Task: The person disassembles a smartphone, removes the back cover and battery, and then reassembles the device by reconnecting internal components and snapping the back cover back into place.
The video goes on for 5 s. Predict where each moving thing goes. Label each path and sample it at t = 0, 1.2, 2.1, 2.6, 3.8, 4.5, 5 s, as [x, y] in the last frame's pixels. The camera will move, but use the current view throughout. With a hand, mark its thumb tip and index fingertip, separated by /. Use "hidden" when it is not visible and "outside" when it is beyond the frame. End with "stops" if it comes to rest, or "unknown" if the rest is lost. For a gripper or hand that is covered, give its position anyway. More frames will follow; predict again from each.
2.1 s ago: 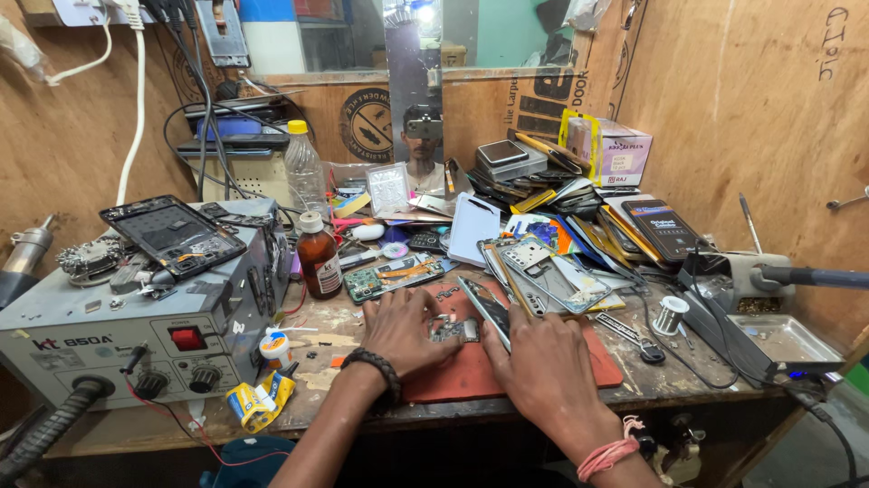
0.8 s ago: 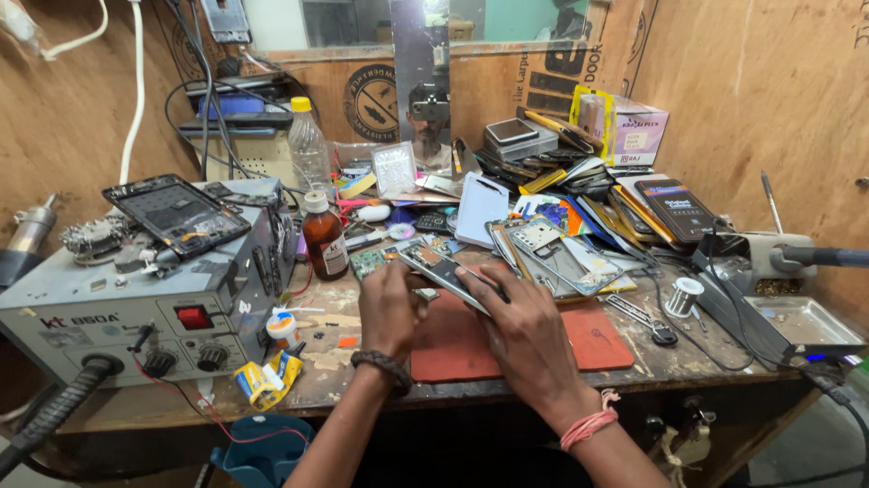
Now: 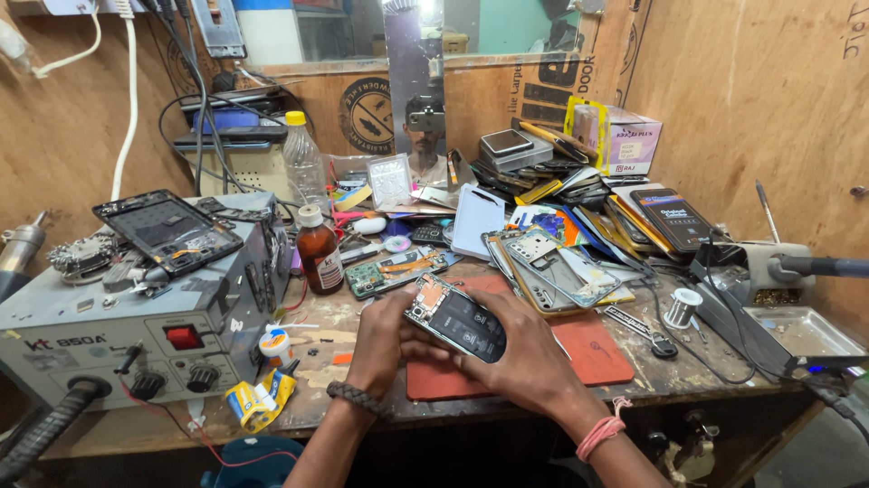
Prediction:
opened smartphone body: [455, 319] [475, 301] [469, 304] [461, 307] [454, 310] [472, 317] [467, 318]
left hand: [407, 289]/[431, 297] [444, 306]/[441, 315] [448, 315]/[451, 310] [425, 299]/[427, 300] [438, 309]/[396, 248] [422, 291]/[422, 276] [409, 298]/[418, 293]
right hand: [462, 358]/[471, 287] [502, 302]/[479, 303] [476, 337]/[478, 294] [464, 365]/[481, 267] [452, 358]/[475, 288] [496, 305]/[485, 333] [470, 326]/[494, 297]

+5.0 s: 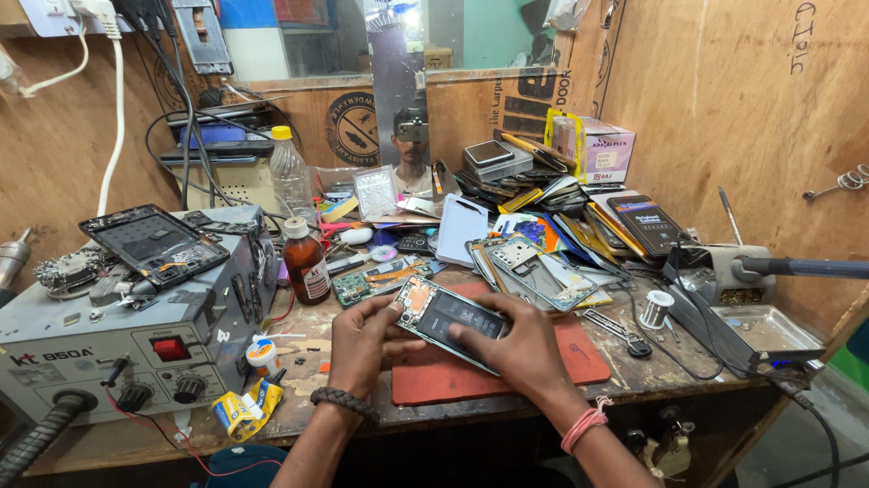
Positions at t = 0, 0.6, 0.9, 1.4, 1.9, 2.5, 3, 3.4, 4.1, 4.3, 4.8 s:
opened smartphone body: [451, 324] [441, 331] [441, 330] [444, 318] [452, 326] [463, 316] [469, 315] [470, 315] [477, 316] [480, 312] [481, 311]
black phone battery: [458, 324] [452, 333] [452, 332] [453, 318] [456, 329] [465, 319] [472, 319] [472, 321] [478, 322] [482, 317] [484, 317]
left hand: [394, 306]/[403, 301] [384, 312]/[393, 306] [387, 316]/[391, 304] [388, 305]/[400, 284] [398, 313]/[390, 282] [421, 283]/[410, 256] [448, 288]/[431, 251] [456, 288]/[448, 254] [457, 287]/[459, 271] [459, 283]/[461, 266] [466, 279]/[460, 263]
right hand: [454, 331]/[477, 303] [443, 367]/[466, 312] [443, 365]/[466, 311] [441, 335]/[458, 307] [480, 302]/[468, 288] [480, 309]/[470, 300] [484, 305]/[479, 297] [482, 305]/[479, 295] [479, 290]/[461, 291] [499, 279]/[466, 280] [498, 279]/[465, 274]

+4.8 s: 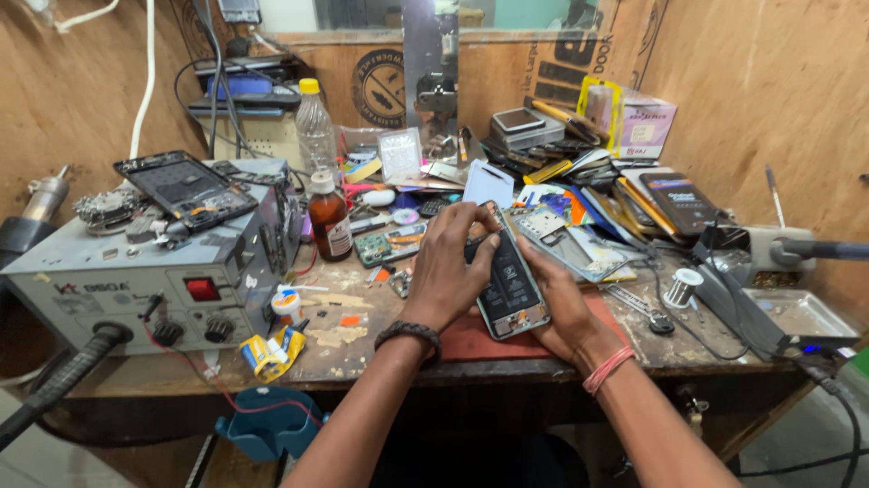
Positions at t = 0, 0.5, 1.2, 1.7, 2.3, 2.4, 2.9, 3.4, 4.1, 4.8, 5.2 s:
opened smartphone body: [506, 274] [506, 273] [505, 274] [505, 273] [503, 273] [504, 273] [503, 273] [501, 266] [503, 266] [508, 253] [506, 253]
black phone battery: [509, 281] [507, 280] [506, 280] [505, 278] [504, 277] [504, 277] [503, 278] [505, 269] [507, 267] [508, 255] [509, 251]
left hand: [493, 241]/[488, 224] [493, 239]/[487, 229] [492, 245]/[488, 231] [483, 242]/[482, 224] [458, 240]/[491, 231] [462, 238]/[488, 231] [464, 241]/[485, 228] [506, 278]/[500, 268] [512, 275]/[506, 272] [517, 269]/[510, 265] [518, 268]/[508, 278]

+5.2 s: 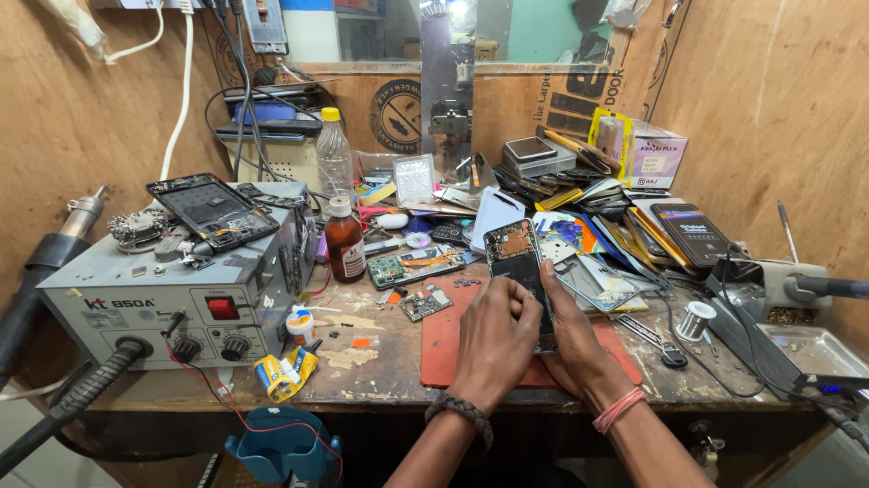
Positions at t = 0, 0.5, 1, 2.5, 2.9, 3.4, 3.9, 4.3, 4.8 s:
opened smartphone body: [520, 283] [521, 286] [520, 284] [502, 268] [500, 265] [500, 262] [496, 266] [495, 267] [504, 271]
black phone battery: [523, 282] [524, 284] [522, 284] [503, 270] [500, 267] [500, 264] [497, 266] [495, 266] [505, 276]
left hand: [532, 299]/[522, 309] [532, 300]/[523, 311] [532, 298]/[521, 305] [518, 287]/[504, 293] [515, 287]/[503, 292] [517, 284]/[504, 291] [515, 287]/[503, 296] [517, 285]/[506, 297] [499, 265]/[498, 283]
right hand: [550, 267]/[509, 279] [549, 268]/[513, 277] [549, 269]/[513, 275] [536, 250]/[496, 261] [527, 249]/[510, 289] [527, 252]/[508, 289] [524, 249]/[499, 280] [525, 250]/[496, 276] [542, 254]/[505, 249]

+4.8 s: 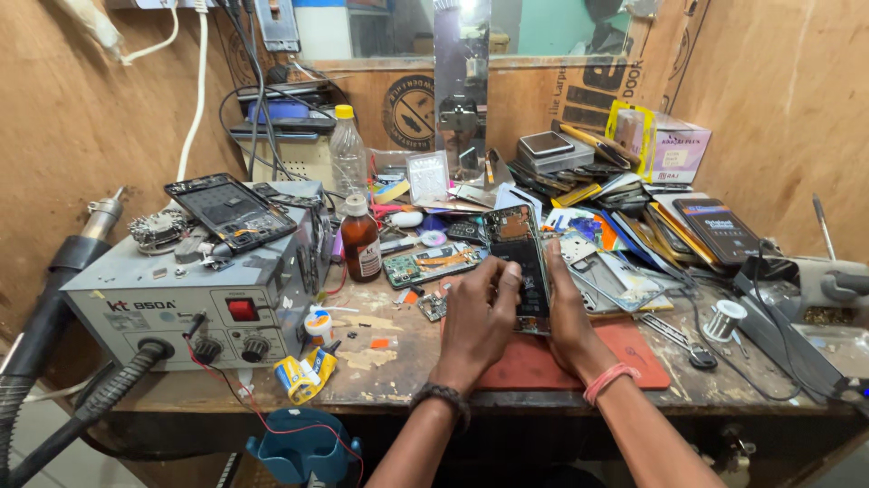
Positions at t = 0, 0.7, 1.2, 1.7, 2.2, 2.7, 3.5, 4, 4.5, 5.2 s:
black phone battery: [520, 275] [512, 264] [507, 267] [509, 267] [508, 267] [506, 267] [512, 266] [513, 267] [508, 273] [484, 278]
left hand: [514, 263]/[513, 283] [530, 281]/[522, 290] [534, 293]/[527, 298] [537, 290]/[541, 286] [536, 288]/[532, 297] [537, 289]/[535, 293] [535, 285]/[517, 304] [534, 285]/[517, 307] [521, 287]/[500, 311] [499, 267]/[493, 264]
right hand: [558, 252]/[519, 248] [548, 245]/[507, 262] [530, 256]/[507, 273] [536, 248]/[505, 257] [537, 249]/[505, 258] [534, 249]/[508, 262] [539, 247]/[505, 254] [539, 246]/[508, 266] [544, 242]/[505, 261] [515, 298]/[512, 278]

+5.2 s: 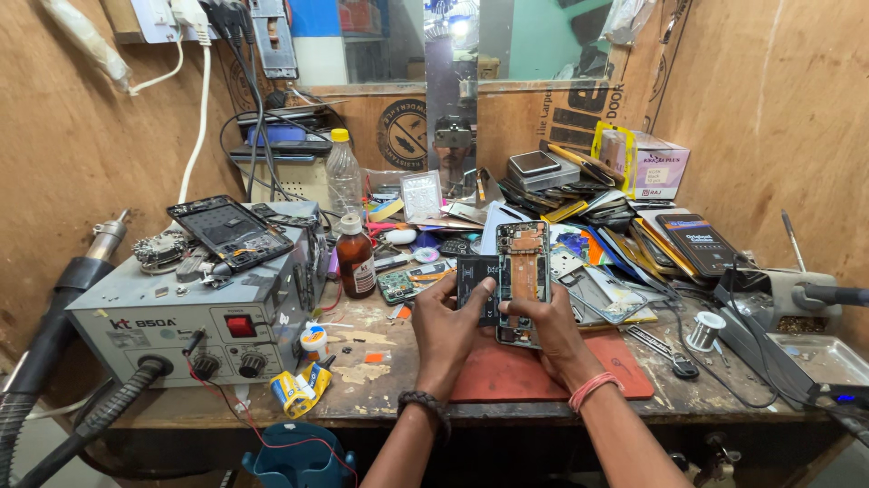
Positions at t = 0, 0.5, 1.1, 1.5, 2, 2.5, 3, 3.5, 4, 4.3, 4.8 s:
opened smartphone body: [524, 285] [527, 286] [524, 286] [523, 286] [524, 286] [520, 286] [518, 285] [506, 286] [505, 288] [510, 291] [513, 294]
black phone battery: [477, 289] [477, 292] [473, 295] [471, 294] [472, 294] [469, 294] [467, 293] [482, 293] [505, 291] [510, 296] [513, 300]
left hand: [490, 278]/[484, 276] [489, 277]/[486, 274] [485, 278]/[484, 278] [484, 279]/[483, 281] [484, 280]/[481, 283] [483, 280]/[481, 282] [479, 278]/[479, 282] [474, 277]/[489, 266] [520, 296]/[500, 267] [517, 304]/[486, 266] [523, 303]/[487, 274]
right hand: [506, 308]/[504, 289] [504, 301]/[501, 280] [519, 271]/[494, 272] [568, 250]/[515, 253] [559, 253]/[520, 250] [555, 261]/[518, 258] [550, 260]/[504, 264] [528, 266]/[495, 272] [533, 269]/[505, 268] [530, 273]/[501, 275] [534, 272]/[508, 275]

